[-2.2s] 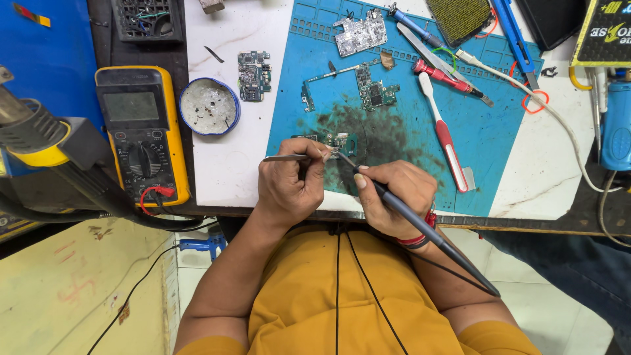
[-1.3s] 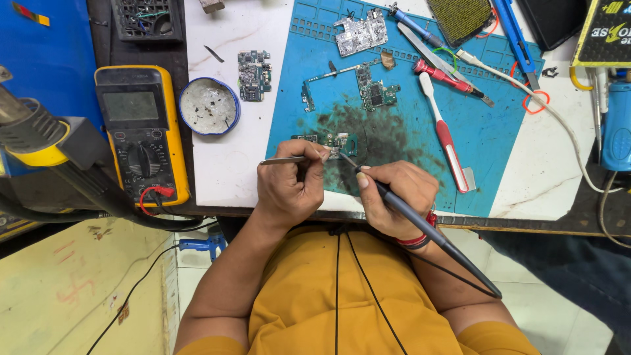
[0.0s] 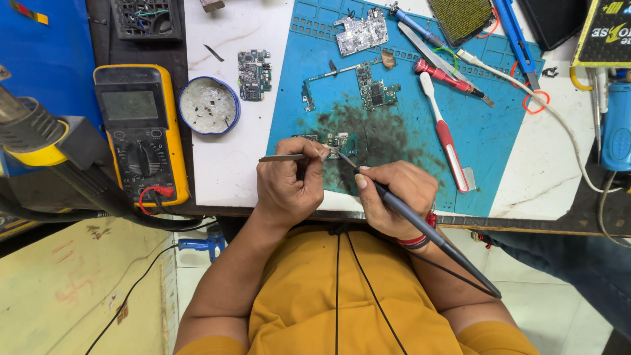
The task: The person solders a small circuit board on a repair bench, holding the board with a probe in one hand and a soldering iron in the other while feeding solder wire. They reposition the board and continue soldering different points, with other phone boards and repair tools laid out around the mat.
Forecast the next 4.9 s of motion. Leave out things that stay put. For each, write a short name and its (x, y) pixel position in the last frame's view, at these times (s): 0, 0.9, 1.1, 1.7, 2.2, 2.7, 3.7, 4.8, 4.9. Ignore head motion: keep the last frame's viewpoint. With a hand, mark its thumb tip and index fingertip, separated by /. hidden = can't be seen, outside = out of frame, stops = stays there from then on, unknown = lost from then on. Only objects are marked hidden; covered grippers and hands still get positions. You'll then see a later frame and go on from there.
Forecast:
grey-blue soldering iron: (405, 210) (405, 211) (405, 210) (405, 211) (405, 209) (405, 209) (360, 185) (398, 214) (398, 214)
small green circuit board: (328, 143) (328, 143) (328, 143) (328, 143) (328, 143) (328, 143) (327, 143) (330, 128) (330, 128)
right hand: (360, 172)/(366, 173) (359, 172)/(366, 173) (359, 171)/(368, 173) (359, 172)/(367, 173) (359, 170)/(368, 171) (359, 172)/(366, 170) (346, 168)/(347, 137) (363, 179)/(368, 178) (362, 179)/(367, 177)

